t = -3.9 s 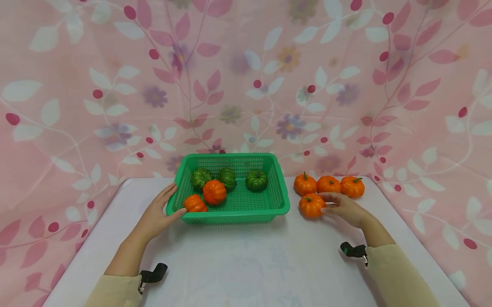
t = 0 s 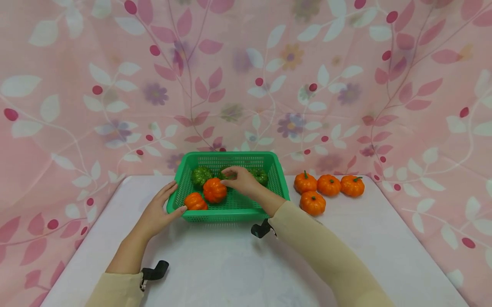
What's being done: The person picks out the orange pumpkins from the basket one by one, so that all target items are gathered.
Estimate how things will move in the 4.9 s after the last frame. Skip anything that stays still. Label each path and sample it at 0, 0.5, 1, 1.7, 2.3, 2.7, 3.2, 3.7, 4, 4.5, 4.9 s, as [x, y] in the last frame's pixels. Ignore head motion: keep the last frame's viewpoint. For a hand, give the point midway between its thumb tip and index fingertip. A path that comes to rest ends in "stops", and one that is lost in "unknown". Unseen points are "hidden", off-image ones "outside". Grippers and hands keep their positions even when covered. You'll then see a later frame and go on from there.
small orange pumpkin: [214, 190] [215, 191] [214, 192] [216, 191] [237, 184] [255, 181] [293, 179] [326, 186] [341, 193] [350, 200] [354, 202]
right hand: [219, 178] [214, 183] [213, 186] [214, 187] [238, 181] [258, 178] [296, 177] [329, 184] [341, 190] [350, 198] [353, 199]

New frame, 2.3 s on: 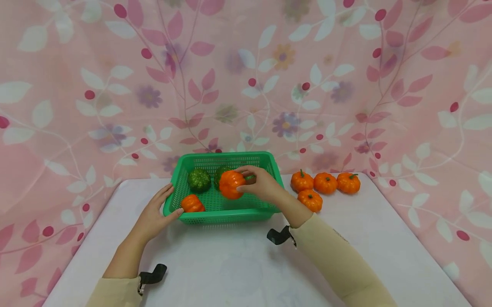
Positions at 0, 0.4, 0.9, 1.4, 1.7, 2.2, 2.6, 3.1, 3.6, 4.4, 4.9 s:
small orange pumpkin: [232, 184] [250, 181] [288, 178] [321, 184] [337, 190] [346, 197] [350, 199] [344, 200] [337, 202] stops
right hand: [233, 181] [253, 178] [291, 176] [324, 182] [337, 188] [346, 195] [349, 197] [343, 195] [341, 199] [334, 200] [335, 201]

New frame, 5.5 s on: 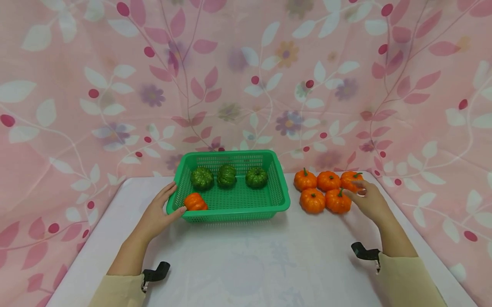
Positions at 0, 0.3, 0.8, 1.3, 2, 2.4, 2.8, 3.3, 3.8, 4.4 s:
small orange pumpkin: [195, 203] [195, 203] [195, 203] [195, 203] [195, 203] [195, 203] [195, 203] [196, 204] [202, 202] [220, 193]
right hand: [346, 187] [335, 181] [295, 176] [248, 178] [202, 191] [193, 197] [190, 198] [190, 200] [196, 200] [216, 188]

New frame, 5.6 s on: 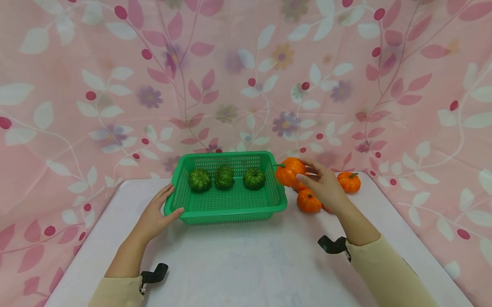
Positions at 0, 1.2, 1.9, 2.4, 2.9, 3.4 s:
small orange pumpkin: [291, 172] [364, 192] [365, 200] [365, 205] [361, 205] hidden
right hand: [297, 168] [372, 188] [372, 196] [373, 204] [369, 203] unknown

